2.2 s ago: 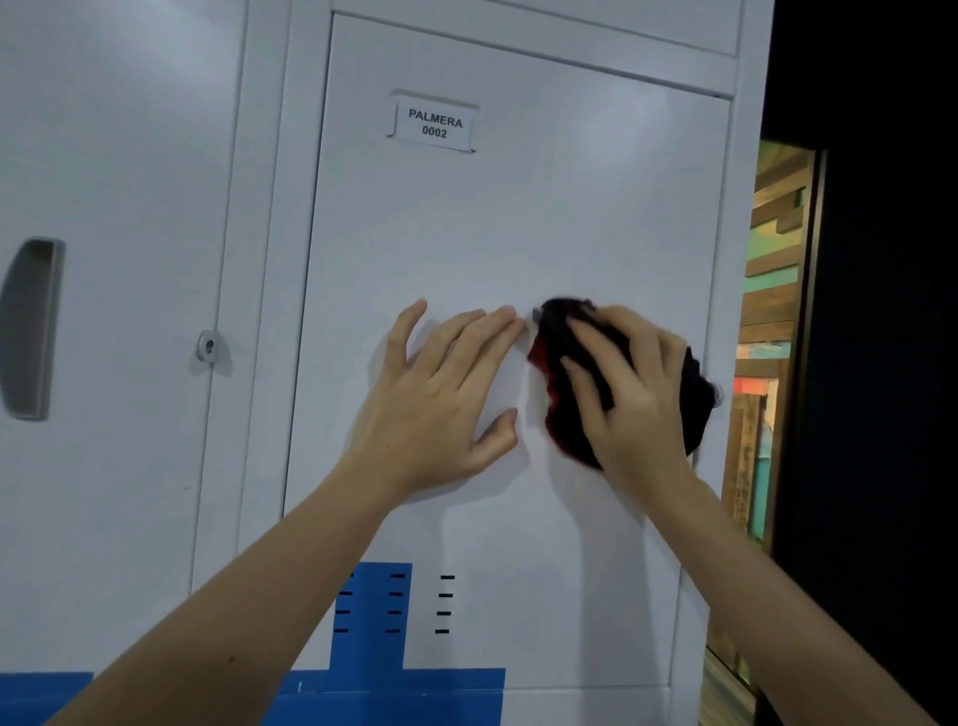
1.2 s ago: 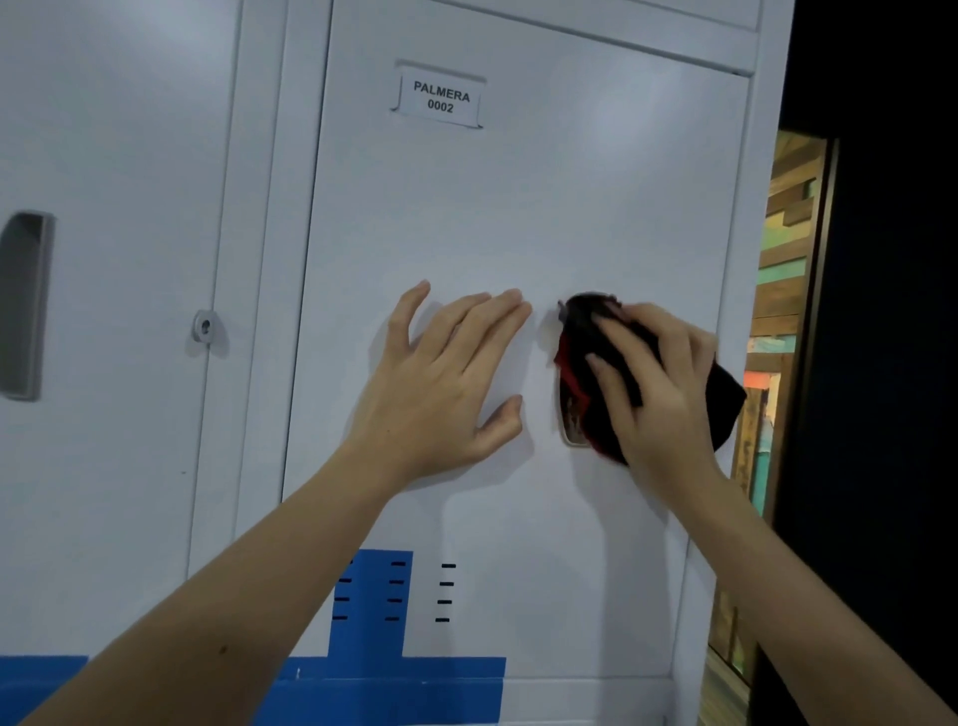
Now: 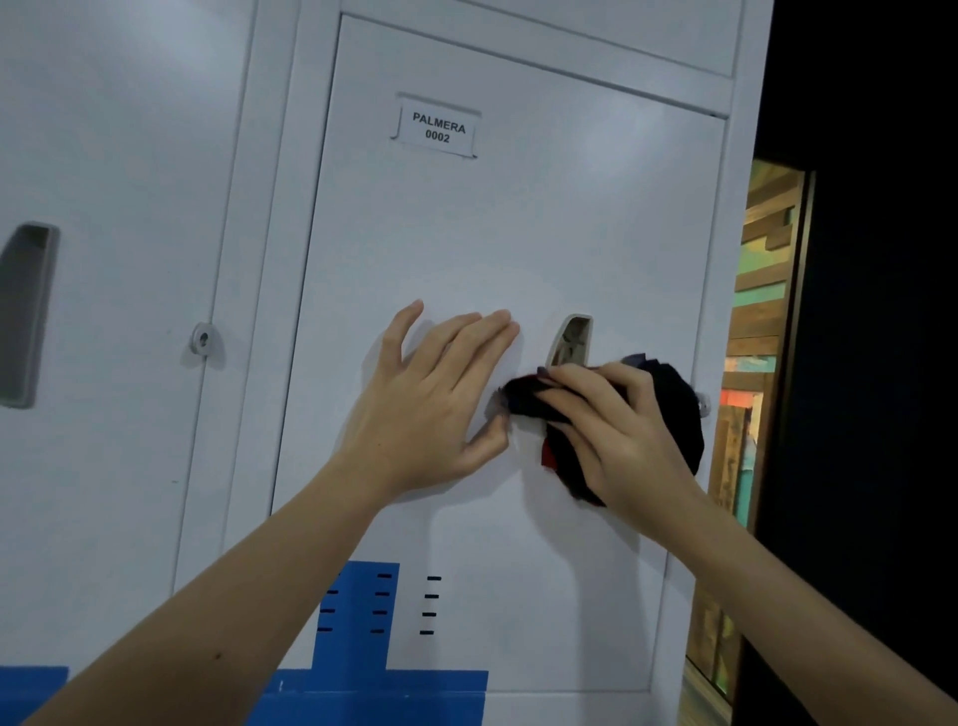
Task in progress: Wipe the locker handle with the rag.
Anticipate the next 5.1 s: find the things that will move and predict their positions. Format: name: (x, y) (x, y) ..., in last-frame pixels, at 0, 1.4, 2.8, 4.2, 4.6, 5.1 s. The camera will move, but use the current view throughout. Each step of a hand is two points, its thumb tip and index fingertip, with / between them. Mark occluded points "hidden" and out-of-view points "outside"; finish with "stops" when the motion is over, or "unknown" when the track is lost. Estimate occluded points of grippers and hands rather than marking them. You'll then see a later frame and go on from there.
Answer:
black and red rag: (614, 425) (588, 446) (593, 417) (623, 384) (600, 493) (544, 457)
left hand: (501, 394)/(493, 317) (500, 394)/(489, 314) (501, 395)/(491, 316) (496, 400)/(489, 318) (497, 397)/(489, 316) (531, 432)/(515, 342)
right hand: (559, 394)/(543, 368) (546, 403)/(539, 372) (552, 370)/(552, 341) (591, 342)/(597, 313) (568, 447)/(573, 411) (581, 427)/(561, 363)

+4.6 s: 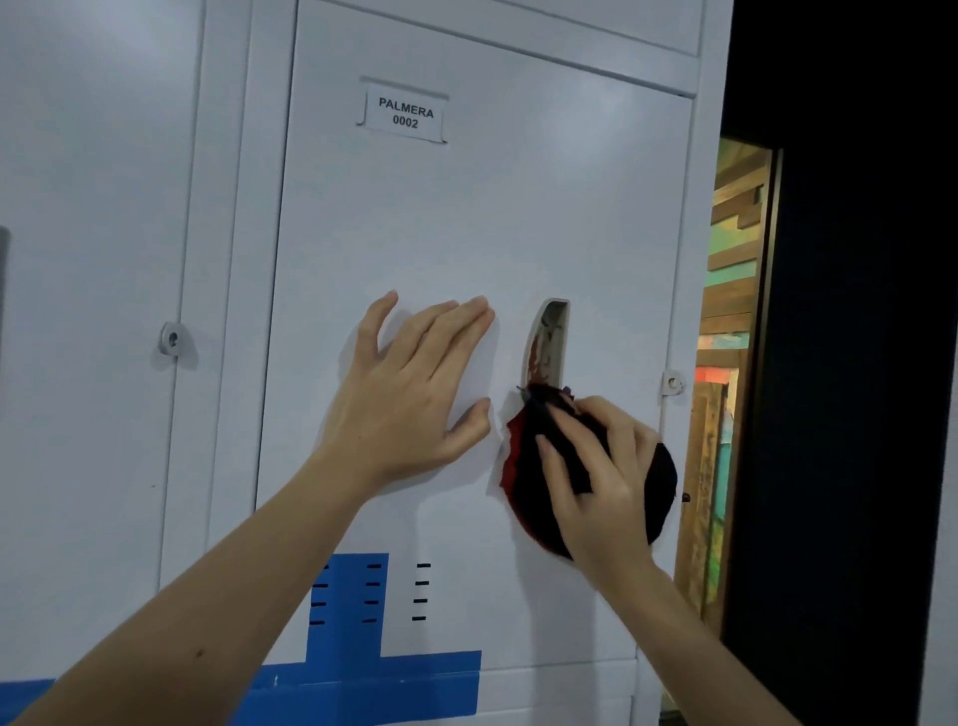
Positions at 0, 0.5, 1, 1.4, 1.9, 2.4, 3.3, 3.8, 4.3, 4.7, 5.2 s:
black and red rag: (584, 473) (528, 441) (498, 421) (487, 400) (491, 392) (482, 343) (487, 332) (488, 355) (473, 376) (463, 357) (475, 349)
left hand: (479, 385)/(468, 303) (514, 417)/(495, 329) (464, 377)/(501, 328) (473, 337)/(512, 331) (517, 377)/(526, 342) (506, 329)/(524, 330) (500, 334)/(537, 325) (501, 357)/(539, 345) (487, 368)/(533, 364) (477, 348)/(524, 326) (484, 342)/(534, 318)
right hand: (552, 430)/(555, 395) (563, 410)/(541, 348) (577, 390)/(554, 353) (619, 342)/(591, 311) (592, 337)/(577, 292) (582, 345)/(576, 292) (592, 347)/(578, 289) (595, 345)/(581, 289) (596, 351)/(579, 291) (599, 342)/(596, 290) (597, 342)/(593, 290)

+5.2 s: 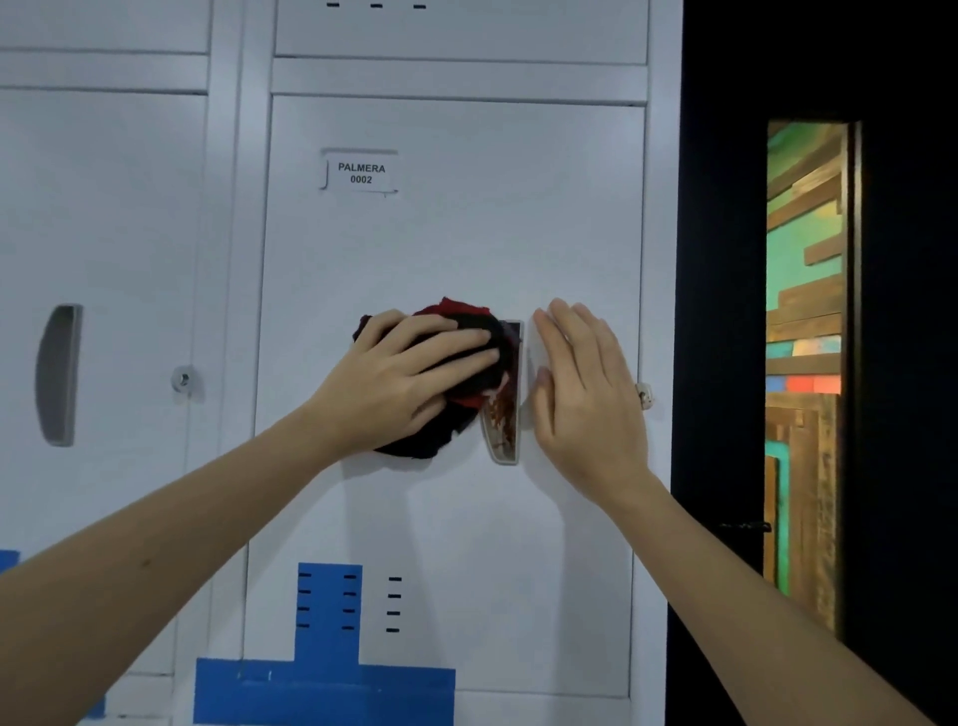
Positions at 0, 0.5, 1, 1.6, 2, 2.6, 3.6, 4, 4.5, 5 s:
black and red rag: (433, 374) (439, 380) (437, 356) (440, 363) (419, 427) (445, 515) (453, 385) (442, 447) (440, 393) (429, 400)
left hand: (443, 367)/(489, 341) (454, 373)/(486, 365) (455, 352)/(490, 345) (452, 352)/(486, 313) (438, 416)/(476, 377) (458, 496)/(499, 460) (462, 372)/(505, 342) (452, 439)/(493, 398) (453, 395)/(487, 360) (455, 390)/(491, 383)

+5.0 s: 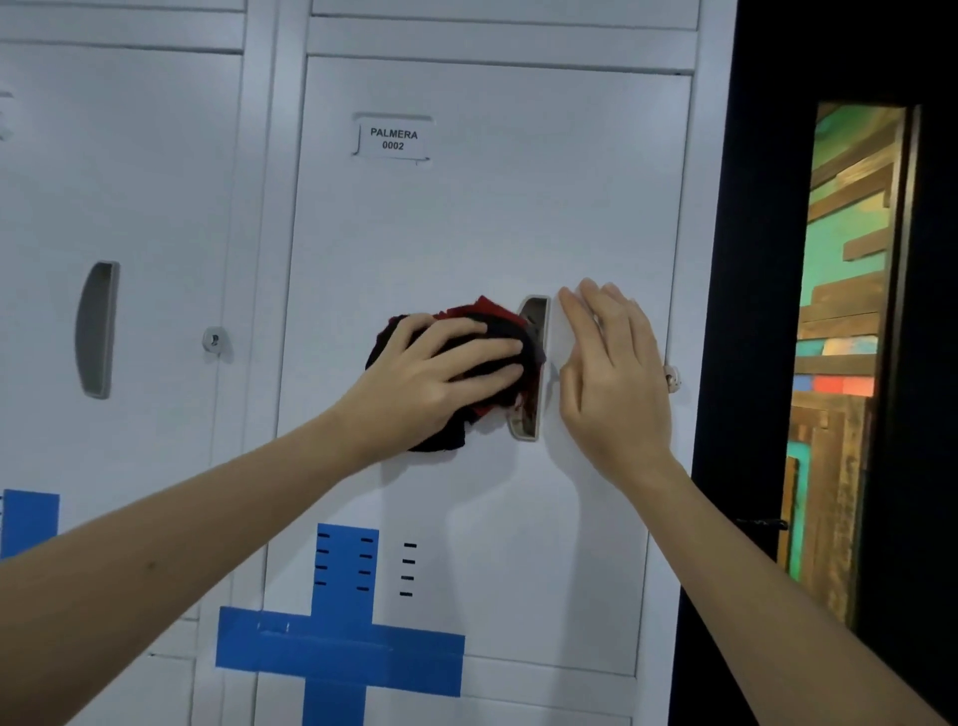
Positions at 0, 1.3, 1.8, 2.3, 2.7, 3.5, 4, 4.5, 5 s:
black and red rag: (452, 371) (434, 351) (450, 300) (443, 341) (447, 339) (449, 326) (453, 323) (451, 333) (442, 386)
left hand: (478, 362)/(514, 357) (474, 338)/(508, 338) (494, 297)/(502, 324) (490, 336)/(501, 352) (500, 340)/(503, 353) (502, 329)/(504, 342) (512, 317)/(506, 327) (497, 326)/(509, 335) (487, 376)/(505, 381)

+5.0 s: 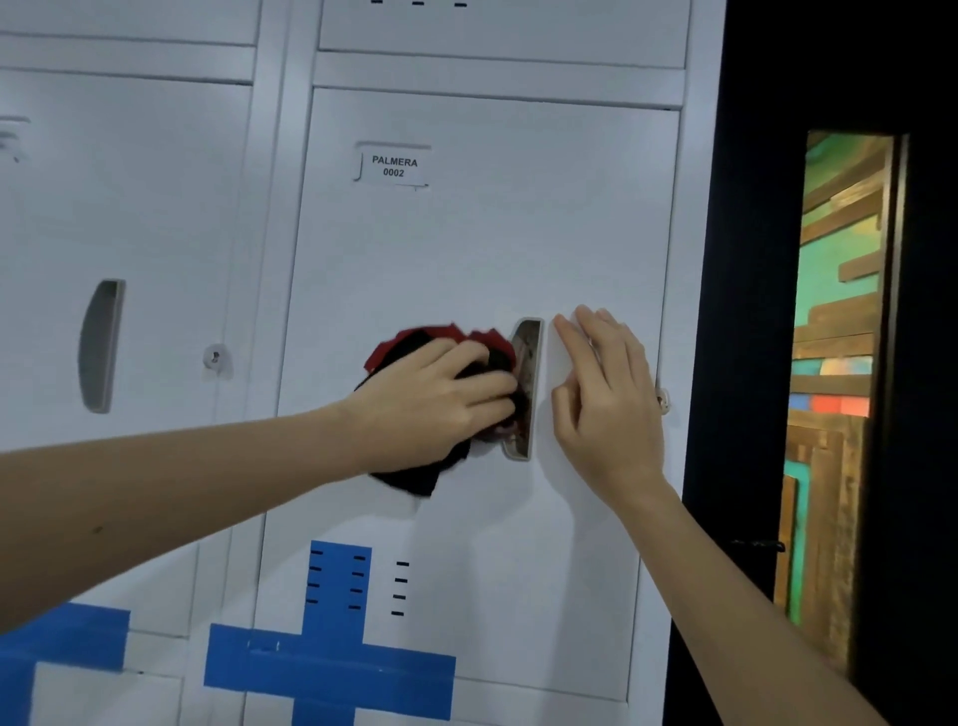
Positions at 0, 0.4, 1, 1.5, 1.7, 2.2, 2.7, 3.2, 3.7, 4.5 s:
black and red rag: (437, 406) (437, 420) (435, 419) (442, 394) (440, 444) (446, 351) (435, 423) (436, 420) (440, 390) (437, 407)
left hand: (481, 397)/(499, 401) (482, 405)/(497, 408) (480, 408)/(499, 412) (480, 379)/(498, 378) (481, 429)/(501, 429) (491, 341)/(500, 350) (481, 409)/(498, 413) (487, 407)/(499, 408) (486, 382)/(497, 385) (489, 397)/(493, 406)

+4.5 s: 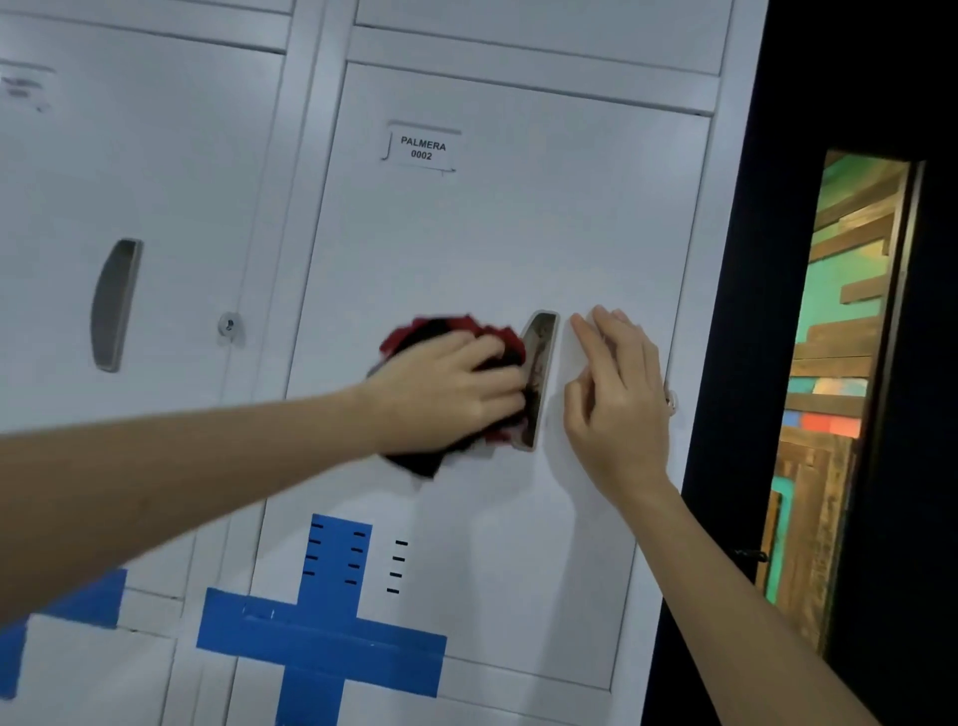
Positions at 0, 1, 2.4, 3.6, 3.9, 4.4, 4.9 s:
black and red rag: (448, 391) (450, 375) (548, 428) (555, 404) (579, 414) (586, 391) (584, 365)
left hand: (500, 385)/(503, 394) (500, 378)/(505, 381) (511, 381)/(510, 342) (482, 375)/(498, 343) (500, 381)/(507, 326) (497, 393)/(500, 325) (494, 387)/(496, 325)
right hand: (596, 368)/(587, 315) (596, 369)/(587, 316) (552, 423)/(579, 365) (552, 388)/(546, 340) (555, 378)/(547, 364) (548, 395)/(548, 352) (553, 349)/(551, 325)

